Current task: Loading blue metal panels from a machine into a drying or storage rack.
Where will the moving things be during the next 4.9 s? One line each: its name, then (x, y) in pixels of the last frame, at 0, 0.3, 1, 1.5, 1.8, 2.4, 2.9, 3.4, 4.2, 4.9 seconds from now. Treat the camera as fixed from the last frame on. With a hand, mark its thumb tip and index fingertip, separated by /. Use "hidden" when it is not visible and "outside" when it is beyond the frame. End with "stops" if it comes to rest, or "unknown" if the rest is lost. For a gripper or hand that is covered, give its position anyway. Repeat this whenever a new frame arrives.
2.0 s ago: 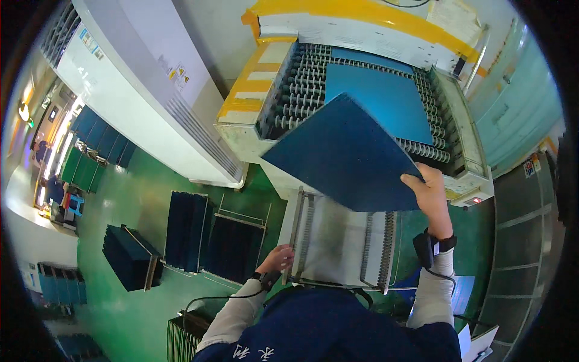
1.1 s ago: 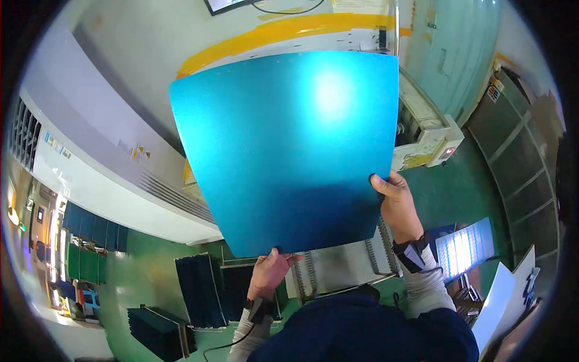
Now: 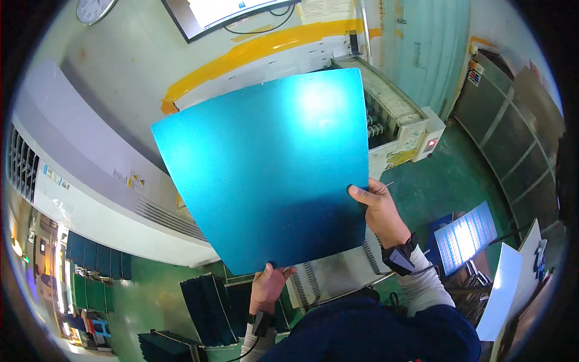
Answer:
blue metal panel: (273, 174) (273, 173) (285, 174) (287, 177) (307, 191) (324, 169) (318, 164) (316, 160) (314, 156) (314, 152)
left hand: (268, 264)/(274, 252) (271, 264)/(274, 251) (274, 262)/(278, 250) (276, 260)/(279, 250) (279, 257)/(285, 251) (287, 262)/(296, 258) (282, 277)/(290, 275) (282, 286)/(287, 284) (286, 289)/(289, 287) (290, 290)/(291, 287)
right hand: (353, 190)/(349, 181) (359, 182)/(349, 182) (379, 172)/(354, 178) (377, 174)/(355, 177) (365, 193)/(357, 196) (348, 199)/(347, 197) (335, 195)/(335, 199) (332, 190)/(332, 194) (329, 187)/(330, 188) (326, 182)/(327, 187)

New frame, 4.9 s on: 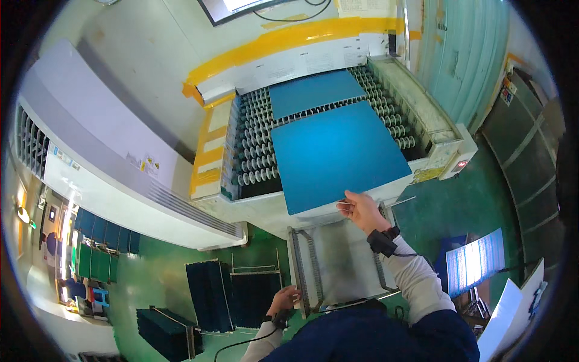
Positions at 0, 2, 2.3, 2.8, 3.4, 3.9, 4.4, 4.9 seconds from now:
blue metal panel: (339, 156) (324, 133) stops
empty slotted metal rack: (342, 261) (348, 262) (349, 262) (346, 263) (339, 276) (336, 277) stops
left hand: (294, 291)/(296, 288) (307, 282)/(305, 273) (305, 281)/(303, 272) (307, 285)/(303, 277) (313, 312)/(304, 303) (314, 306)/(302, 301) stops
right hand: (349, 192)/(348, 196) (374, 304)/(374, 313) (375, 307)/(378, 309) (378, 305)/(383, 306) (344, 230)/(347, 229) (342, 226)/(343, 225) (345, 227)/(344, 223) (350, 213)/(347, 213)

